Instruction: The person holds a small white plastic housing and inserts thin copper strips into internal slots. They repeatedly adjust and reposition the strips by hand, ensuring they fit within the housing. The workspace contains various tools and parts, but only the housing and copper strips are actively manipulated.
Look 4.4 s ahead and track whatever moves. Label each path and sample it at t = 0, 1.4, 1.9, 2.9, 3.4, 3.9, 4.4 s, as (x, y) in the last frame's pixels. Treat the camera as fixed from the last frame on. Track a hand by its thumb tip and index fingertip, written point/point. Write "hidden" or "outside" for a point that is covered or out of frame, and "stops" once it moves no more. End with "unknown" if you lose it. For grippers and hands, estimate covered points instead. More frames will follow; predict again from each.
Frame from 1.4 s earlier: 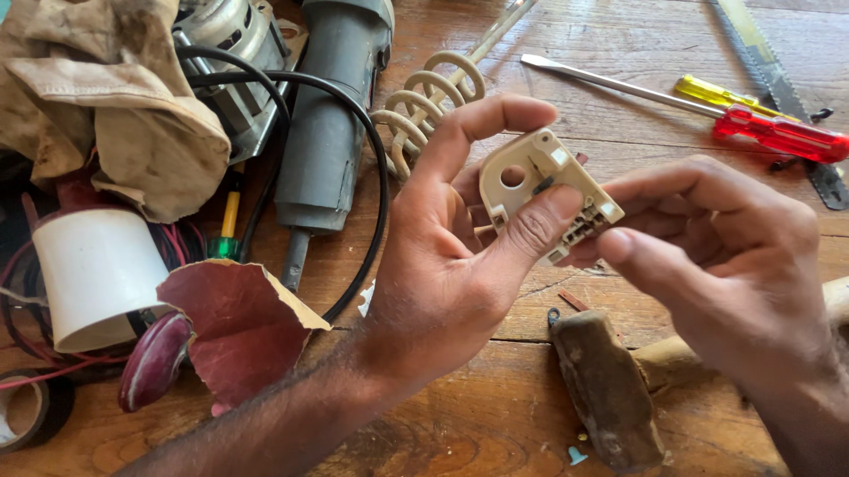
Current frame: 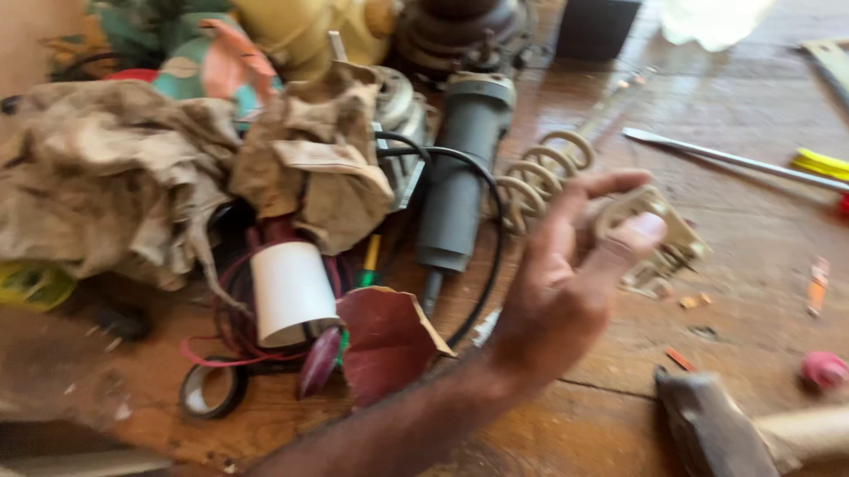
small white plastic housing: (650, 238) (603, 221) (626, 244) (630, 227) stops
thin copper contact strip: (817, 285) (817, 285) (814, 287) (676, 238) (683, 241) (674, 245) (673, 248)
left hand: (647, 230)/(647, 184) (595, 224)/(589, 173) (616, 237)/(614, 189) (608, 228)/(606, 168) (609, 238)/(611, 168) (631, 237)/(613, 166) (635, 234)/(614, 164)
right hand: (606, 350)/(600, 307) (842, 231)/outside (811, 304)/(812, 280) (692, 267)/(700, 247) (687, 278)/(699, 263) (680, 286)/(686, 257) (678, 280)/(694, 260)

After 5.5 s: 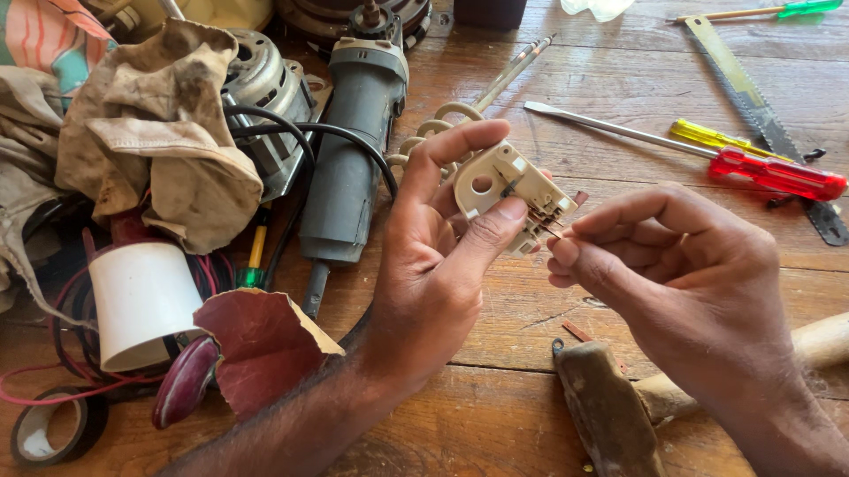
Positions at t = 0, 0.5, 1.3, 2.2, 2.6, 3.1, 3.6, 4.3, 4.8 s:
thin copper contact strip: (541, 223) (542, 222) (541, 215) (543, 206) (544, 208) (542, 209) (538, 211) (545, 221) (545, 226)
left hand: (511, 209)/(502, 134) (507, 213)/(496, 136) (506, 204)/(493, 147) (534, 230)/(512, 143) (534, 232)/(513, 142) (535, 230)/(513, 141) (527, 227)/(509, 140) (528, 213)/(506, 132) (514, 210)/(511, 141)
right hand: (580, 257)/(581, 231) (585, 255)/(588, 232) (584, 232)/(595, 220) (572, 237)/(591, 212) (572, 239)/(587, 218) (571, 241)/(584, 218) (568, 246)/(570, 214) (599, 238)/(617, 164) (579, 252)/(575, 197)

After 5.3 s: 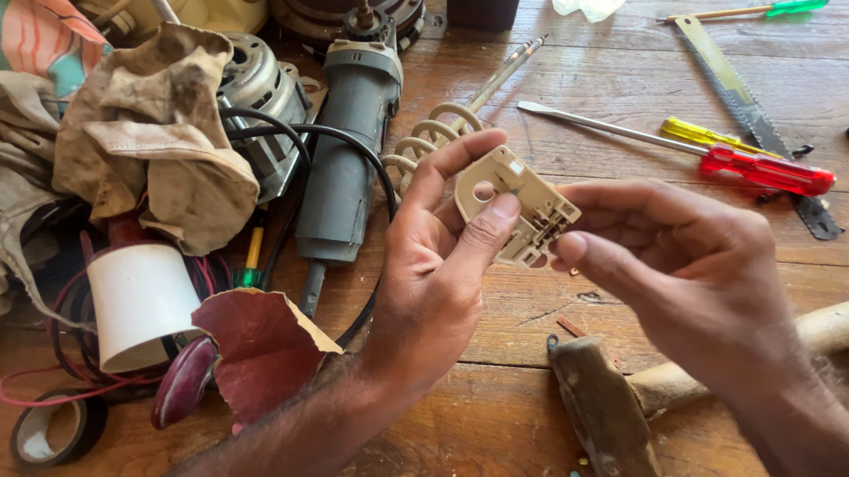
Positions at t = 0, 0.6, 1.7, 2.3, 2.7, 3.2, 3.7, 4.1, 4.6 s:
small white plastic housing: (517, 204) (517, 210) (517, 213) (515, 209) (508, 198) (476, 194) (477, 180) (479, 196) (489, 204)
thin copper contact strip: (536, 225) (536, 230) (536, 233) (535, 229) (530, 215) (503, 213) (507, 198) (507, 219) (515, 230)
left hand: (504, 206)/(502, 139) (495, 212)/(506, 143) (503, 200)/(510, 150) (490, 201)/(503, 146) (473, 187)/(489, 138) (443, 176)/(458, 128) (462, 183)/(466, 126) (478, 201)/(473, 140) (495, 214)/(489, 157)
right hand: (583, 247)/(573, 200) (582, 248)/(570, 201) (573, 257)/(571, 205) (599, 244)/(593, 199) (594, 366)/(607, 334) (655, 432)/(659, 399) (775, 253)/(787, 240) outside (615, 327)/(594, 301)

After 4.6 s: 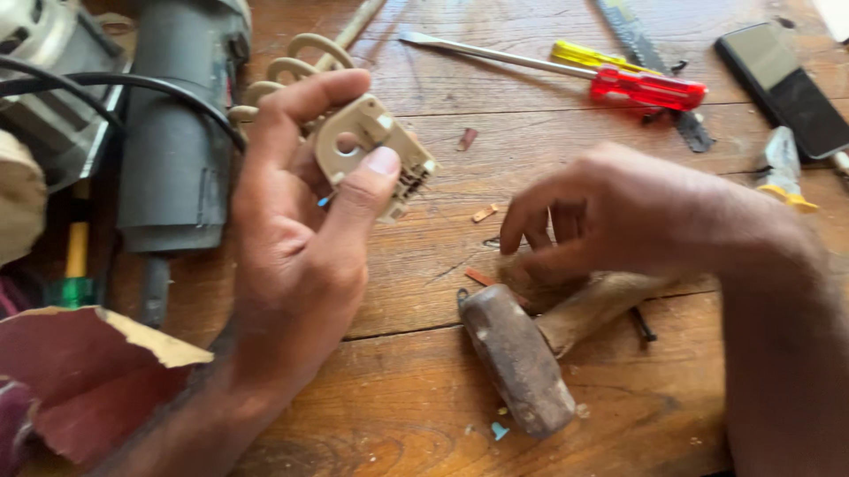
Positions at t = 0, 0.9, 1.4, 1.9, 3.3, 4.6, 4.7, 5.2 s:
small white plastic housing: (374, 156) (409, 167) (411, 169) (414, 167) (456, 179) (434, 179) (421, 172) (407, 171)
thin copper contact strip: (409, 183) (432, 188) (435, 188) (436, 184) hidden (451, 187) (436, 178) (423, 183)
long flat copper strip: (491, 284) (492, 264) (526, 131) (474, 145) (489, 150) (518, 75) (488, 88) (468, 113)
left hand: (382, 168)/(366, 99) (370, 147)/(396, 95) (381, 158)/(400, 100) (390, 179)/(400, 101) (447, 208)/(461, 133) (385, 170)/(424, 103) (374, 164)/(415, 98) (362, 147)/(385, 98)
right hand: (530, 266)/(509, 243) (521, 285)/(517, 264) (541, 156)/(547, 142) (494, 179)/(507, 133) (457, 214)/(482, 180) (496, 156)/(509, 102) (478, 180)/(483, 106) (477, 208)/(465, 135)

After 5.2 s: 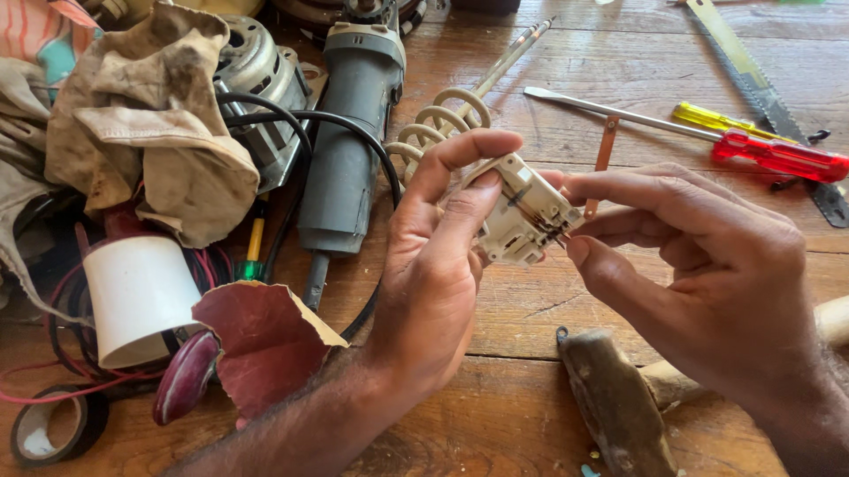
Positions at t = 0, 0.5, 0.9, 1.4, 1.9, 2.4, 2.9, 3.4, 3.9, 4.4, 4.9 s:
thin copper contact strip: (539, 221) (537, 214) (541, 215) (531, 222) (513, 224) (529, 224) (536, 226) (548, 222) (547, 226) (547, 234) (540, 236)
long flat copper strip: (601, 166) (579, 178) (577, 182) (574, 191) (571, 199) (568, 208) hidden hidden hidden hidden hidden
left hand: (490, 184)/(516, 144) (480, 176)/(496, 139) (491, 182)/(519, 129) (471, 182)/(511, 151) (455, 178)/(504, 170) (478, 185)/(517, 152) (490, 185)/(524, 158) (490, 190)/(542, 146) (507, 200)/(533, 159) (522, 205)/(524, 161) (514, 201)/(518, 176)
right hand: (584, 251)/(581, 182) (581, 243)/(577, 216) (579, 241)/(570, 222) (578, 247)/(570, 229) (579, 276)/(558, 250) (578, 259)/(567, 242) (581, 260)/(573, 254) (584, 239)/(575, 244) (585, 254)/(573, 250) (578, 256)/(563, 252) (571, 262)/(561, 255)

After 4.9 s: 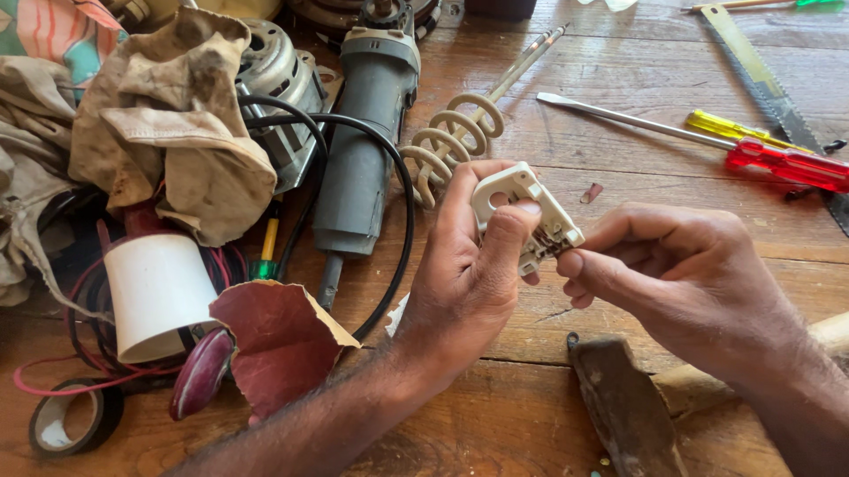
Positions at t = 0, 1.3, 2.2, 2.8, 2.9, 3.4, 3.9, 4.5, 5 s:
small white plastic housing: (527, 216) (511, 199) (515, 201) (509, 195) (508, 195) (511, 194) (514, 198) stops
thin copper contact strip: (549, 241) (535, 219) (541, 223) (537, 216) (537, 215) (537, 215) (541, 221) (549, 223) (551, 224)
left hand: (526, 206)/(529, 181) (508, 185)/(511, 169) (520, 191)/(519, 172) (510, 188)/(508, 168) (510, 188)/(509, 165) (511, 188)/(512, 166) (518, 195)/(516, 170) (522, 196)/(523, 172) (532, 196)/(529, 171)
right hand: (580, 268)/(571, 260) (584, 238)/(589, 213) (576, 251)/(581, 221) (584, 251)/(578, 220) (587, 251)/(581, 220) (586, 248)/(580, 218) (586, 250)/(582, 223) (586, 252)/(581, 227) (587, 245)/(585, 225)

